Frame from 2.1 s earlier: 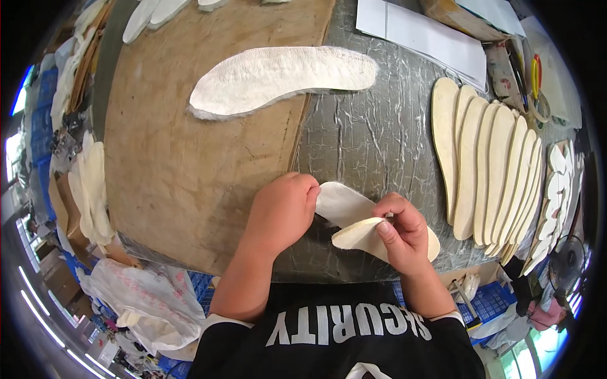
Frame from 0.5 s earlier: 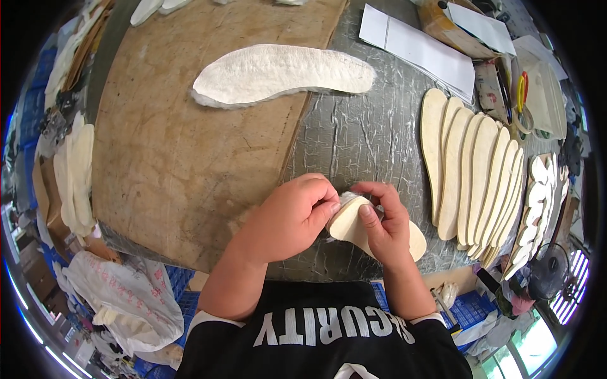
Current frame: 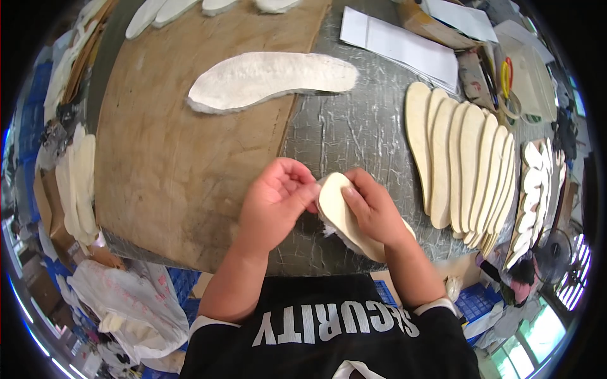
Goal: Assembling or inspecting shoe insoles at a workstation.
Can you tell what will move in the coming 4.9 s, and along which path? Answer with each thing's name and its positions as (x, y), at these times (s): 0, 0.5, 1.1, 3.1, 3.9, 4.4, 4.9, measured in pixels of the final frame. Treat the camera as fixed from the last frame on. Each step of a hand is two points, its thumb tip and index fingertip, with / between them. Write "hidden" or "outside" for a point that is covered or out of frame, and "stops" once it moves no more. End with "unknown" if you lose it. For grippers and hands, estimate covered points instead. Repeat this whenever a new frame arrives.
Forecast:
beige insole with white fleece lining: (357, 220) (339, 258) (297, 248) (78, 180) stops
white fleece insole liner: (271, 76) (271, 76) (271, 76) (282, 110) (485, 296) stops
beige insole marked 6: (502, 180) (502, 180) (502, 180) (502, 180) (503, 191) (504, 180) (472, 203)
left hand: (321, 198)/(312, 179) (331, 251)/(340, 229) (293, 244)/(287, 236) (250, 182)/(244, 181) (459, 236)/(471, 228) (464, 231)/(478, 217) (523, 197)/(509, 192)
right hand: (343, 189)/(340, 189) (319, 215)/(303, 228) (330, 268)/(340, 251) unknown

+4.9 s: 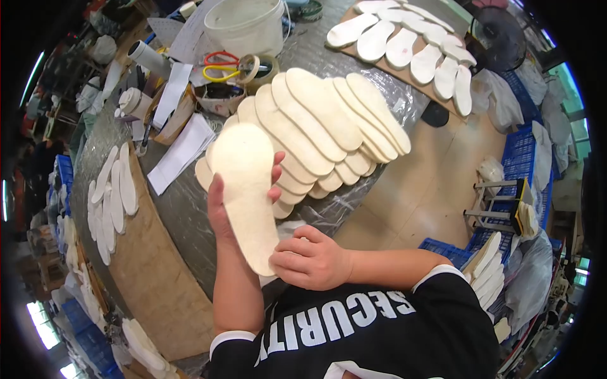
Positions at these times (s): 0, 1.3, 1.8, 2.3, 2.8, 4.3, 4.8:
white fleece insole liner: (287, 232) (290, 224) (294, 223) hidden hidden (256, 256) (272, 236)
beige insole marked 6: (247, 194) (283, 253) (283, 251) (284, 251) (283, 254) (256, 255) (252, 250)
left hand: (208, 173)/(256, 146) (280, 290)/(267, 255) (279, 288)/(268, 253) (279, 287)/(271, 252) (282, 287)/(273, 252) (244, 272)/(243, 271) (244, 268)/(244, 267)
right hand: (286, 275)/(285, 269) (318, 230)/(299, 224) (317, 230)/(298, 225) (317, 231)/(298, 225) (318, 238)/(308, 224) (292, 285)/(260, 253) (258, 284)/(237, 261)

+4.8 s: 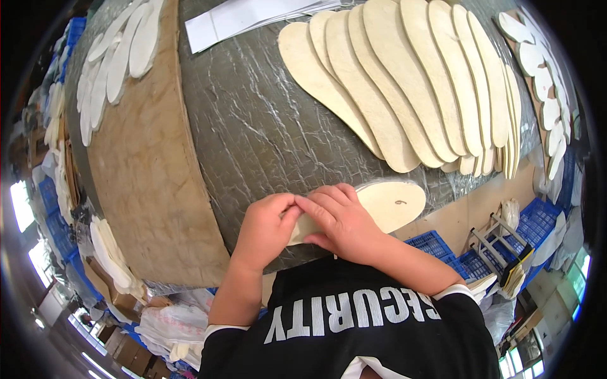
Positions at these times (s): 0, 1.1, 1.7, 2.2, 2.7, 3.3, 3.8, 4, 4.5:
white fleece insole liner: (365, 185) (287, 212) (290, 215) (288, 230) (293, 232) (298, 231) (294, 227) (291, 231) (299, 227)
beige insole marked 6: (358, 210) (337, 220) (339, 222) (337, 226) (342, 228) (339, 230) (343, 224) stops
left hand: (296, 208)/(295, 204) (280, 222)/(287, 223) (283, 229)/(290, 229) (275, 221)/(286, 224) (285, 231)/(294, 236) (277, 226)/(290, 226) (282, 229)/(293, 232) (296, 247)/(291, 233) (294, 247)/(285, 224)
right hand: (310, 239)/(297, 199) (308, 218)/(307, 207) (309, 219)/(307, 208) (309, 225)/(308, 215) (310, 235)/(310, 226) (317, 243)/(319, 234) (311, 233)/(312, 222) (308, 232)/(310, 217) (318, 234)/(318, 218)

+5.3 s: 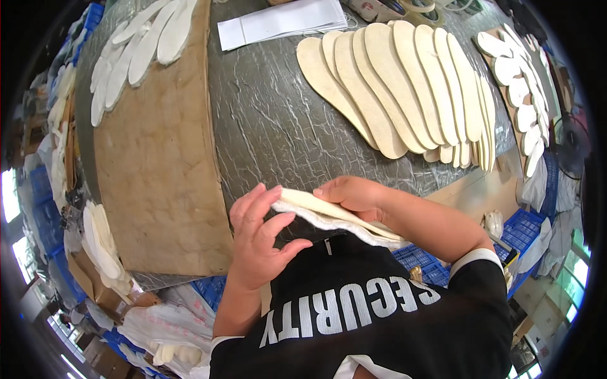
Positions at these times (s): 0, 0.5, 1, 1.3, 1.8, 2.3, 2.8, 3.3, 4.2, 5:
white fleece insole liner: (337, 226) (348, 255) (351, 258) (325, 244) (312, 224) (314, 192) (322, 201) (84, 245) (89, 244) (89, 244)
beige insole marked 6: (337, 211) (348, 244) (353, 249) (325, 230) (312, 205) hidden hidden hidden hidden hidden
white fleece insole liner: (175, 30) (175, 30) (175, 30) (175, 30) (175, 30) (175, 30) (175, 30) (175, 30) (191, 43) (325, 174)
left hand: (309, 244)/(289, 215) (308, 245)/(312, 242) (312, 243)/(310, 241) (289, 235)/(281, 234) (282, 217)/(275, 211) (309, 217)/(298, 176) (298, 221)/(281, 198) (97, 285)/(87, 278) (204, 85)/(206, 83) (257, 180)/(263, 170)
right hand: (313, 191)/(307, 205) (306, 225)/(302, 244) (307, 238)/(311, 253) (347, 253)/(342, 236) (330, 214)/(340, 202) (312, 227)/(306, 172) (345, 199)/(352, 159) (318, 196)/(313, 181) (301, 197)/(307, 176) (455, 147)/(466, 132)

